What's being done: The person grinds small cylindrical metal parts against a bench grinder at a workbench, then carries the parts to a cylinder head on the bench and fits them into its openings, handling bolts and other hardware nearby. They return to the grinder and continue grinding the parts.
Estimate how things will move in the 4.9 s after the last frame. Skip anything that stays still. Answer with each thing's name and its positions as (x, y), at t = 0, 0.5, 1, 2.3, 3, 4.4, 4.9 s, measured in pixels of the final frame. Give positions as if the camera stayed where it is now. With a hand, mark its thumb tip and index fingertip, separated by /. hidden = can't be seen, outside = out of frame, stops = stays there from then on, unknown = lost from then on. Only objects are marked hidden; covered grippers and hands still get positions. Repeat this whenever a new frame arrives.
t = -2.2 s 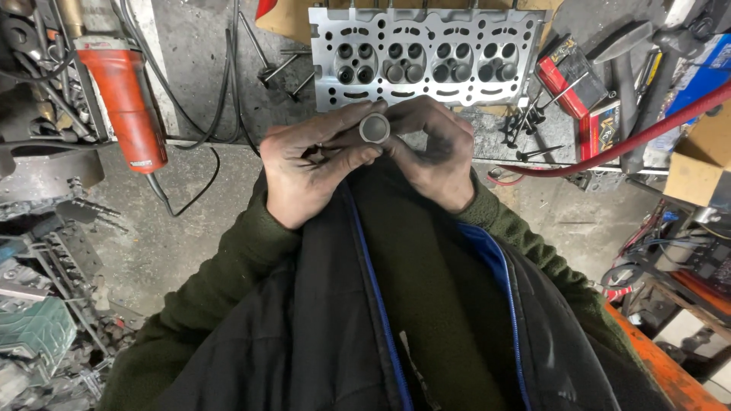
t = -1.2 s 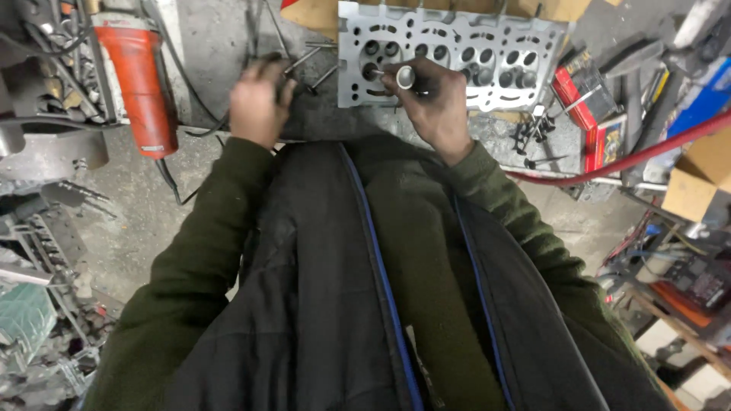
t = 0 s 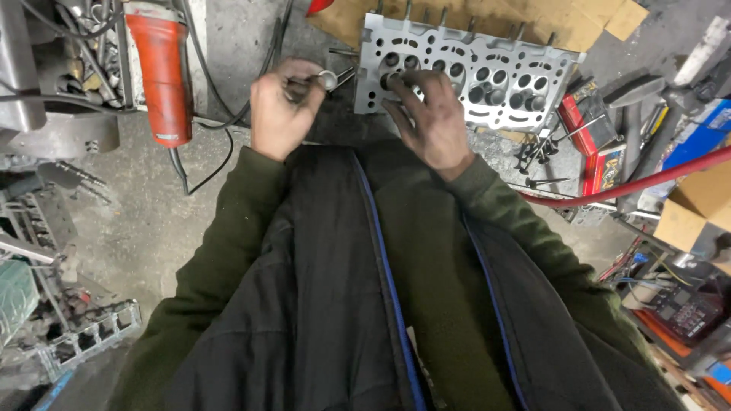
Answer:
steel engine valve: (326, 81) (391, 111) (408, 120) (434, 132) (550, 115) (545, 104) (543, 108)
steel engine valve: (344, 74) (344, 74) (344, 74) (344, 74) (335, 85) (435, 156) (467, 191)
left hand: (318, 82)/(319, 70) (376, 111)/(381, 99) (394, 120)/(401, 105) (417, 126)/(420, 111) (308, 119)/(318, 99) (420, 155)/(420, 144) (452, 189)/(457, 174)
right hand: (383, 105)/(392, 80) (397, 123)/(391, 96) (406, 122)/(408, 114) (426, 138)/(439, 118) (537, 111)/(538, 112) (519, 101)/(553, 91) (465, 183)/(455, 159)

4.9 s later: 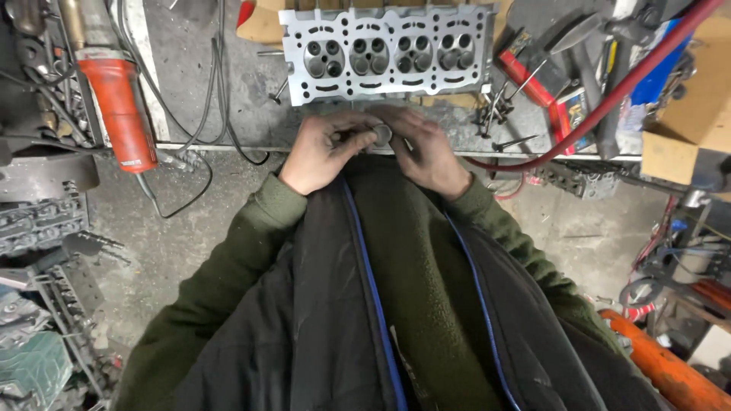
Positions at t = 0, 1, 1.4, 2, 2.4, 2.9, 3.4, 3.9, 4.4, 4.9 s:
steel engine valve: (380, 135) (394, 120) (389, 125) (398, 125) (426, 76) (354, 63) (347, 73) (333, 66) stops
steel engine valve: (280, 91) (280, 91) (280, 91) (280, 91) (280, 91) (284, 97) (279, 121) (311, 106) (308, 99) (364, 105)
left hand: (374, 142)/(377, 127) (381, 127)/(384, 113) (372, 124)/(374, 109) (376, 131)/(378, 118) (264, 78)/(266, 72) (275, 117)/(276, 98) (268, 119)/(267, 111) (299, 107)/(298, 100) (297, 100)/(298, 95) (346, 112)/(351, 101)
right hand: (395, 140)/(375, 115) (405, 133)/(406, 116) (400, 132)/(381, 102) (406, 137)/(397, 107) (411, 84)/(414, 66) (343, 74)/(351, 63) (349, 84)/(343, 62) (333, 82)/(332, 56) (343, 103)/(332, 72) (371, 113)/(372, 98)

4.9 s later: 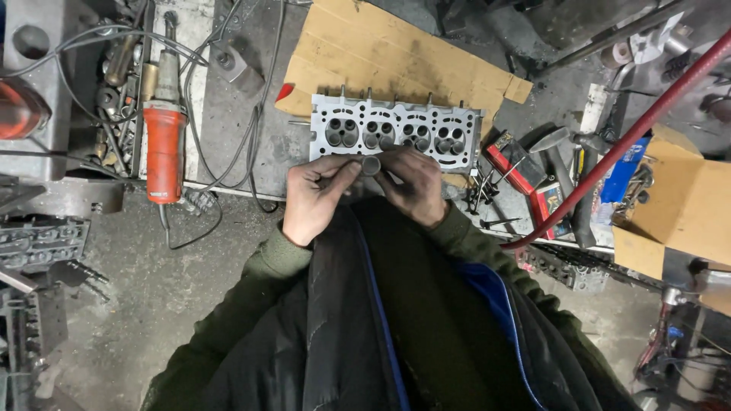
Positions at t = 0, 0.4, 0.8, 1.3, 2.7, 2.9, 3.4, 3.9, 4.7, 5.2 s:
steel engine valve: (370, 167) (389, 180) (397, 181) (402, 171) (421, 147) stops
left hand: (355, 168)/(360, 160) (374, 178)/(378, 171) (384, 180)/(386, 170) (377, 169)/(380, 163) (337, 140)/(309, 116) (335, 140)/(308, 122) (337, 143)/(309, 129) (335, 148)/(308, 120) (330, 175)/(311, 111) (344, 178)/(314, 130)
right hand: (375, 173)/(378, 160) (391, 183)/(384, 157) (398, 183)/(392, 155) (406, 171)/(410, 160) (415, 148)/(421, 135) (410, 151)/(416, 133) (453, 174)/(464, 155) (467, 146)/(474, 146) (485, 189)/(495, 180) (466, 203)/(485, 186)

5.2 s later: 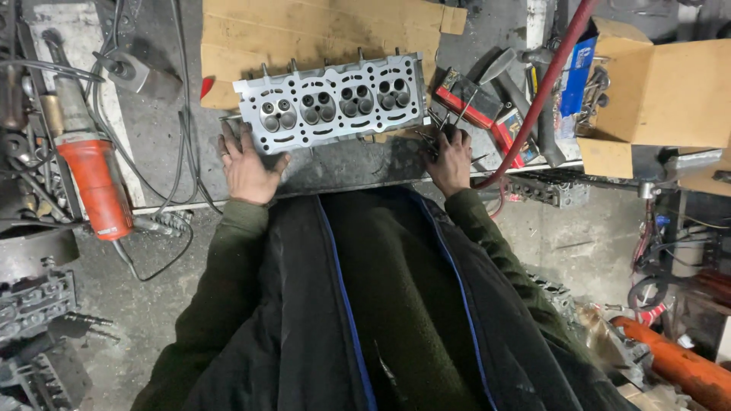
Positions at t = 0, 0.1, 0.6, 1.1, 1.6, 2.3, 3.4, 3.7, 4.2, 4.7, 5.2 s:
bunch of thin engine valves: (436, 137) (439, 137) (454, 134) (464, 126) (454, 128) (437, 215) outside outside outside outside outside
left hand: (290, 163)/(242, 121) (300, 160)/(257, 124) (442, 165)/(431, 156) (456, 137)/(445, 132) (448, 141)/(437, 140) (441, 222)/(435, 226) outside outside outside outside outside
right hand: (423, 154)/(437, 131) (431, 156)/(443, 134) (471, 159)/(487, 166) (477, 120)/(477, 118) (457, 130)/(459, 124) (451, 222)/(446, 226) outside outside outside outside outside

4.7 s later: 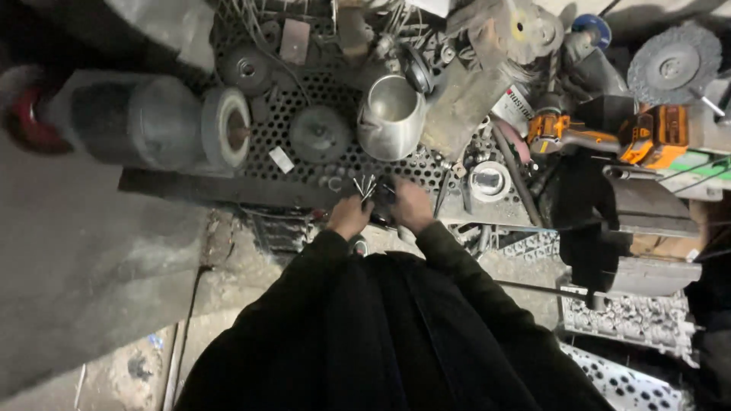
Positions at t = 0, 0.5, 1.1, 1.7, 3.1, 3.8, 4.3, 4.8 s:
bunch of thin engine valves: (371, 190) (403, 171) (386, 175) stops
thin engine valve: hidden hidden (268, 247) (135, 241) (225, 206) (224, 204) stops
left hand: (371, 209)/(358, 212) (381, 184)/(383, 173) (265, 226)/(268, 225) (131, 244)/(142, 242) (218, 195)/(231, 193) stops
right hand: (393, 199)/(393, 177) (414, 191)/(423, 181) (273, 240)/(263, 241) (188, 190)/(185, 189) (250, 232)/(243, 217) (244, 224)/(233, 207) (239, 223)/(230, 208) (232, 215)/(229, 210)

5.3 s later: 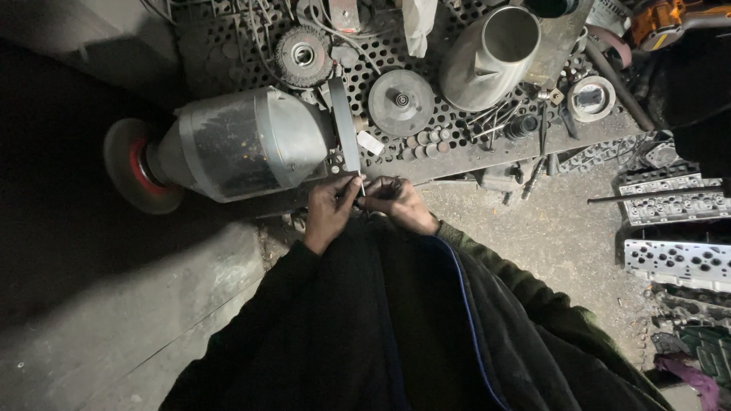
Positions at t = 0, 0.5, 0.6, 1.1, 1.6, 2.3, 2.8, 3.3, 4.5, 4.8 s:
right hand: (393, 207)/(371, 196) (389, 207)/(371, 195) (388, 208)/(373, 196) (365, 203)/(367, 201) (368, 203)/(362, 200) (367, 200)/(365, 198) (361, 201)/(366, 199) (361, 201)/(365, 199) (364, 204)/(367, 199) (360, 198)/(369, 193)

